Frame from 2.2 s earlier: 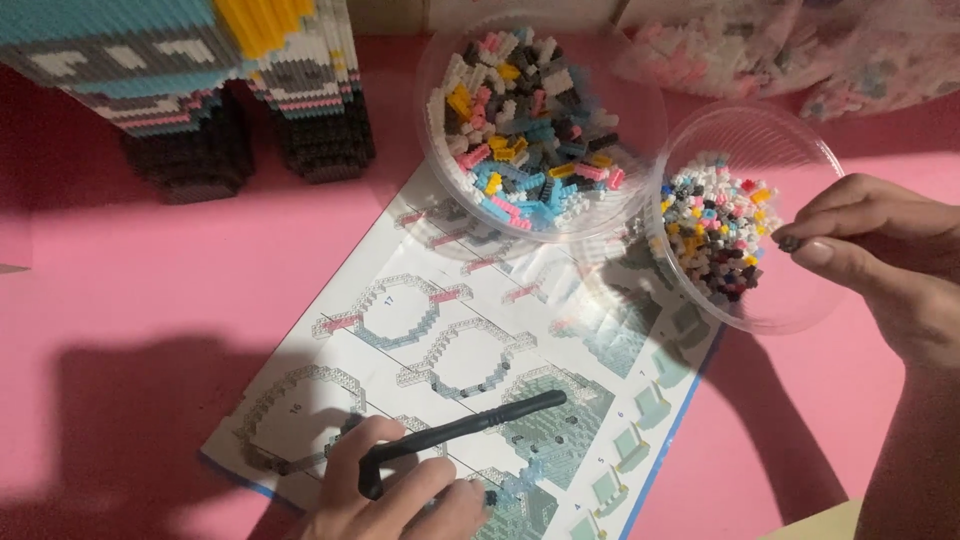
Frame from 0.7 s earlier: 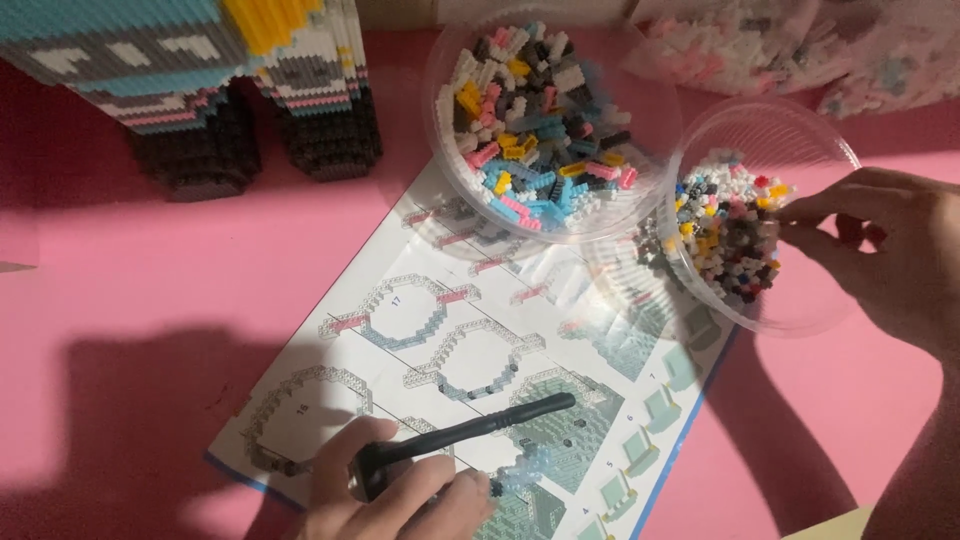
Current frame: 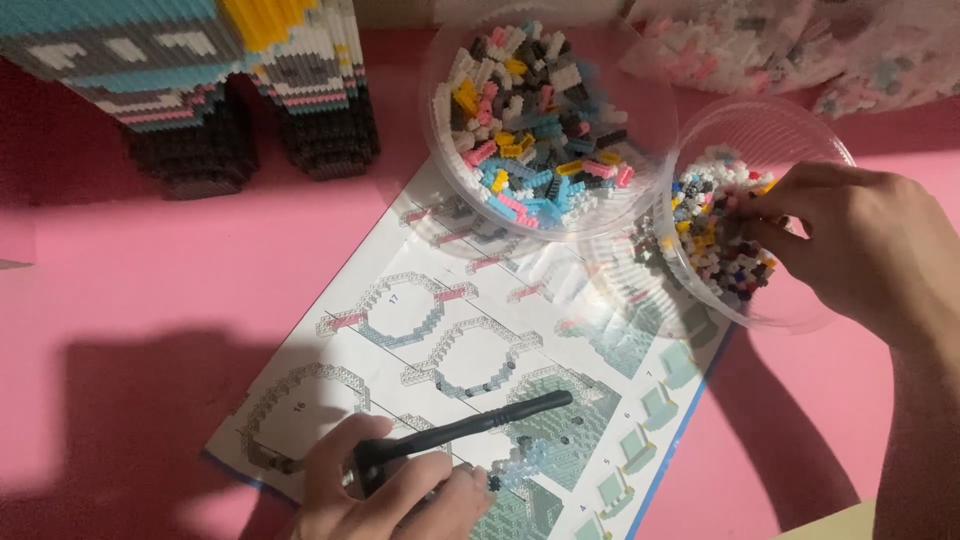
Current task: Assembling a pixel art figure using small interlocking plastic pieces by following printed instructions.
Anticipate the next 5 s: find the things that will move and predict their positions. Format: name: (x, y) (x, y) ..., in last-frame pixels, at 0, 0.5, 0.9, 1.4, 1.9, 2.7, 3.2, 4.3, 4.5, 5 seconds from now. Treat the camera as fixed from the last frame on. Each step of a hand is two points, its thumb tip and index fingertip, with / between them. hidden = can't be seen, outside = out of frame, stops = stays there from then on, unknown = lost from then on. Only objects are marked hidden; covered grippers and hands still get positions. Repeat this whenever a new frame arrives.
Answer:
tiny dark brick: hidden hidden hidden hidden hidden (555, 452) (536, 446) stops
left hand: (447, 467)/(473, 492) (426, 494)/(457, 513) (414, 501)/(455, 516) (407, 510)/(444, 532) (441, 483)/(445, 512) (482, 471)/(463, 493) (453, 479)/(460, 497) (452, 486)/(459, 492) (456, 475)/(454, 498) (459, 485)/(456, 503)
right hand: (745, 220)/(739, 203) (746, 210)/(750, 198) (735, 215)/(758, 203) (741, 207)/(751, 198) (626, 511)/(632, 505) (563, 474)/(559, 446) (553, 467)/(544, 449) (549, 447)/(548, 451) (548, 455)/(549, 450) (541, 469)/(544, 447)

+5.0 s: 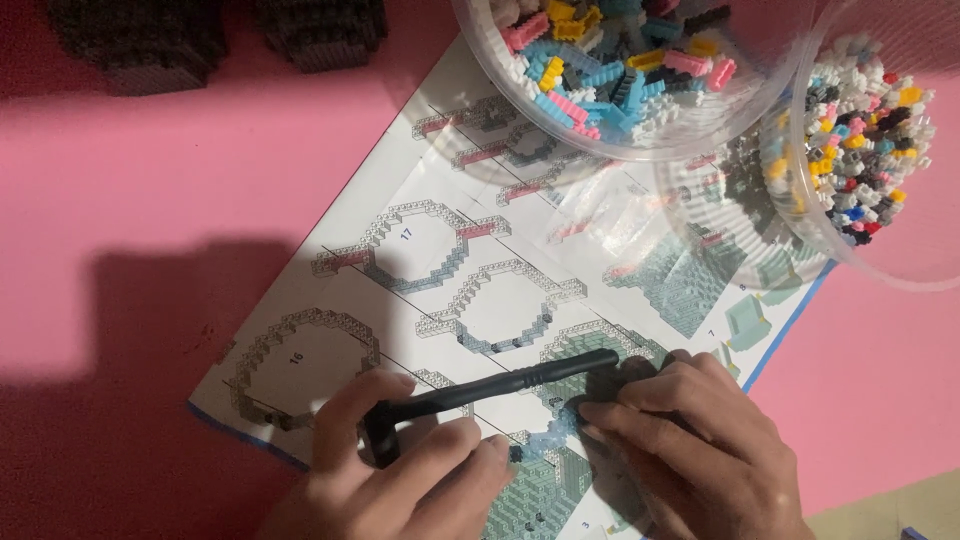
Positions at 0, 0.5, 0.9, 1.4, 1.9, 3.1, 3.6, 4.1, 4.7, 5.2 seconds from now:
light blue and black brick assembly: (538, 442) (534, 448) (538, 448) (539, 454) (561, 475) (562, 490) (570, 511) (516, 459) (527, 475) (537, 500)
small light blue brick: hidden hidden hidden hidden hidden (713, 40) (640, 470) (638, 473) (635, 502) (606, 524)
left hand: (488, 457)/(483, 472) (476, 455)/(482, 475) (479, 454)/(480, 470) (449, 467)/(467, 483) (443, 475)/(497, 508) (454, 481)/(480, 503) (482, 486)/(490, 479) outside/(597, 513) outside/(568, 506) outside/(574, 516)
right hand: (584, 439)/(587, 413) (594, 446)/(588, 412) (575, 452)/(578, 414) (631, 452)/(603, 411) (806, 141)/(809, 118) (746, 59)/(773, 42) (665, 512)/(645, 489) (669, 511)/(632, 467) (680, 526)/(641, 507) (658, 532)/(609, 515)

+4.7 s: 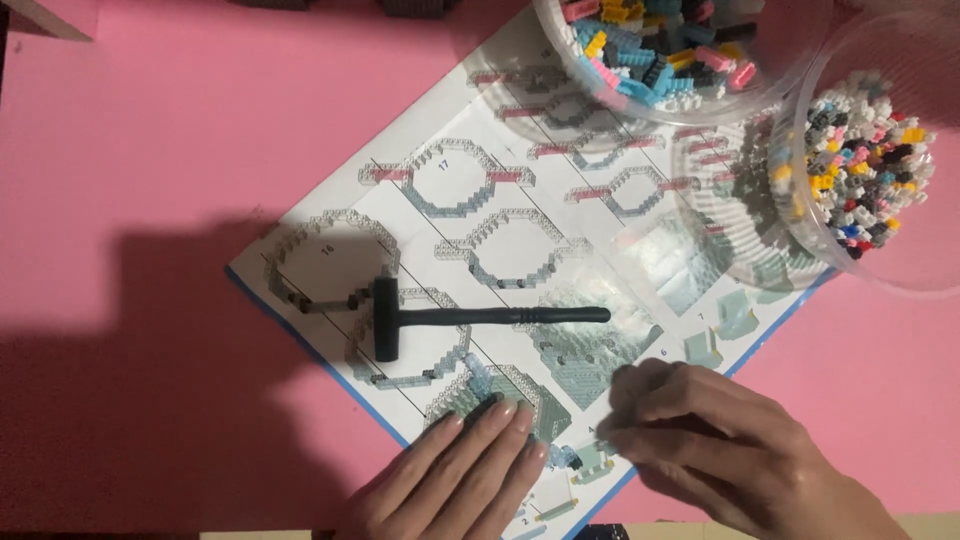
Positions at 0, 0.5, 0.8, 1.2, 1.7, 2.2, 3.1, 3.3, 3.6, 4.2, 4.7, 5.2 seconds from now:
light blue and black brick assembly: (507, 408) (514, 422) (514, 423) (514, 424) (513, 424) (513, 423) (518, 427) (528, 438) (545, 438) (548, 424) stops
small light blue brick: (603, 441) (572, 449) (578, 451) (576, 450) hidden hidden hidden hidden hidden hidden hidden hidden
left hand: (526, 479)/(540, 440) (532, 473)/(544, 444) (531, 481)/(546, 441) (525, 488)/(546, 439) (527, 522)/(546, 443) (523, 508)/(548, 444) (535, 496)/(554, 444) (532, 501)/(546, 454) (524, 499)/(540, 466) (520, 481)/(533, 439) (529, 472)/(524, 436) (594, 491)/(588, 461)
right hand: (641, 467)/(608, 446) (619, 460)/(577, 443) (622, 461)/(577, 442) (618, 465)/(575, 442) (615, 480)/(596, 456) (623, 492)/(596, 459) (554, 493)/(595, 425) (567, 462)/(598, 421) (596, 442)/(615, 390) (571, 471)/(584, 401) (576, 458)/(617, 415) (936, 315)/(949, 317)

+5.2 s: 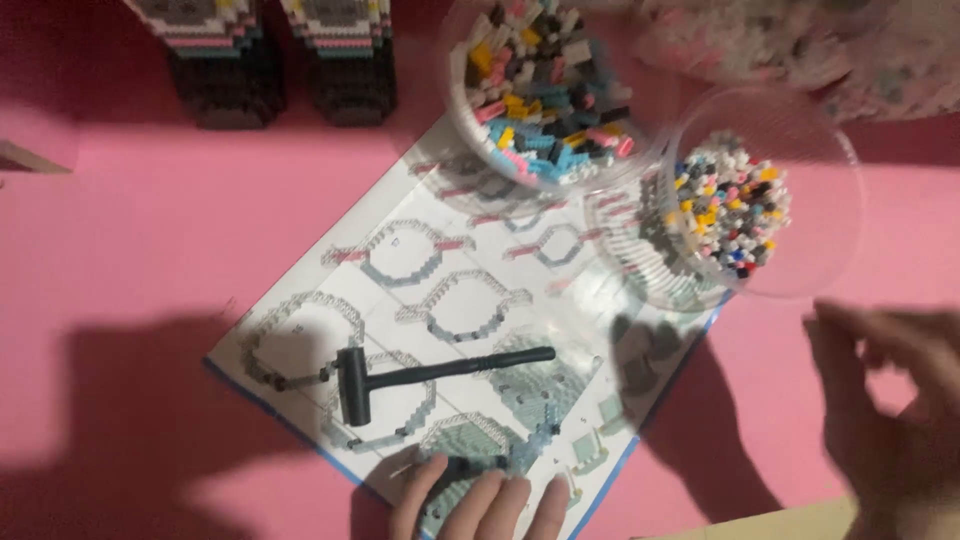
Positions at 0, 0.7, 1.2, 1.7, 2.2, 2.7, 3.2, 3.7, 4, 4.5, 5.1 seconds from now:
light blue and black brick assembly: (519, 453) (547, 434) (549, 437) (552, 440) (555, 419) (554, 422) (550, 422) (552, 422) (550, 423) (551, 421) (544, 440)
tiny white brick: hidden hidden (769, 248) (652, 439) (623, 419) (583, 392) (563, 409) (566, 412) hidden hidden hidden
left hand: (563, 509)/(555, 482) (576, 481)/(558, 444) unknown
right hand: (816, 313)/(823, 314) (767, 253)/(769, 235) (776, 250)/(769, 245) (692, 444)/(669, 426) (599, 421)/(627, 380) (586, 406)/(584, 387) (574, 419)/(564, 410) (567, 424)/(570, 411) (591, 390)/(581, 408) (569, 430)/(570, 400) (570, 468)/(569, 398)

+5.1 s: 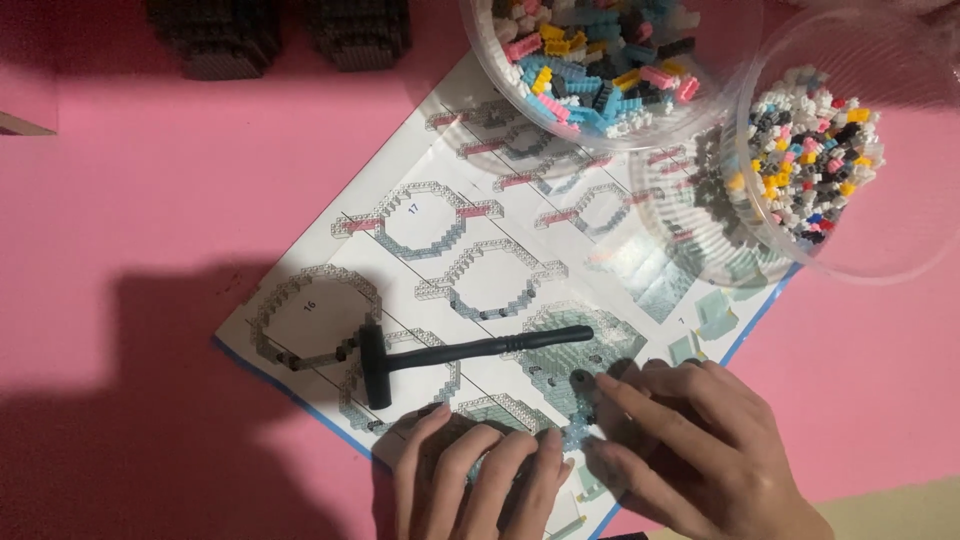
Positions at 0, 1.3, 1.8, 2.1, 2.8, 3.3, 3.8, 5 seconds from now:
light blue and black brick assembly: (576, 428) (592, 435) (569, 437) (554, 437) (560, 424) (560, 414) (563, 414) (578, 419)
left hand: (559, 450)/(553, 437) (559, 459)/(570, 452) (561, 527)/(524, 444) (556, 513)/(517, 429) (532, 485)/(475, 415) (515, 466)/(500, 411) (515, 456)/(509, 405) (512, 439)/(551, 433)
right hand: (604, 455)/(605, 381) (645, 400)/(633, 394) (629, 406)/(628, 378) (581, 463)/(596, 400) (609, 450)/(610, 400) (537, 462)/(517, 423) (563, 458)/(544, 420) (614, 420)/(612, 381)

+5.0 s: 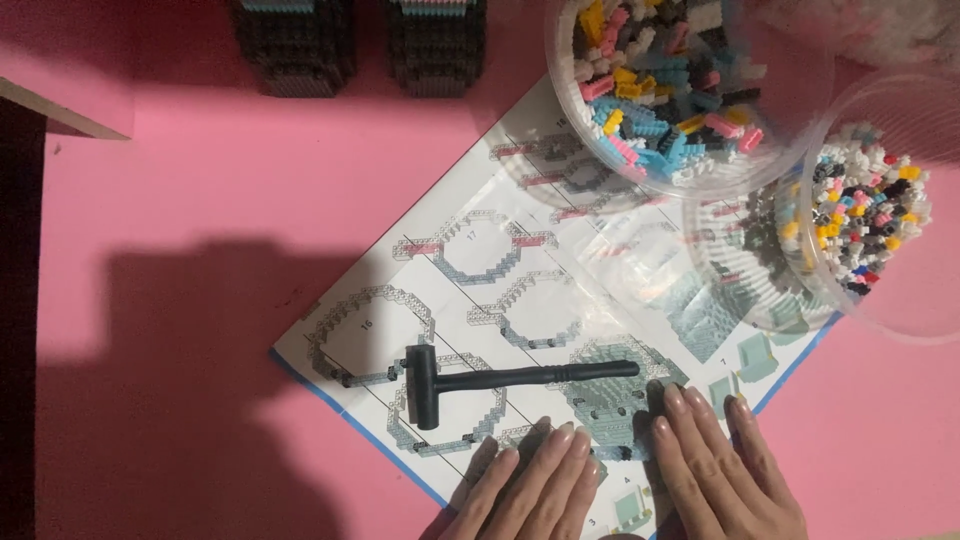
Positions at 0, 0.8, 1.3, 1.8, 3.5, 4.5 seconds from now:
light blue and black brick assembly: (617, 451) (625, 445) (629, 441) (619, 439) (614, 448) (573, 448)
tiny grey brick: hidden hidden hidden outside hidden (586, 438)
left hand: (548, 466)/(593, 465) (594, 473)/(588, 440) (597, 467)/(597, 442) (586, 456)/(576, 445) (579, 437)/(580, 438) (554, 485)/(572, 458)
right hand: (651, 454)/(653, 416) (754, 443)/(733, 397) (898, 168)/(905, 161) outside unknown

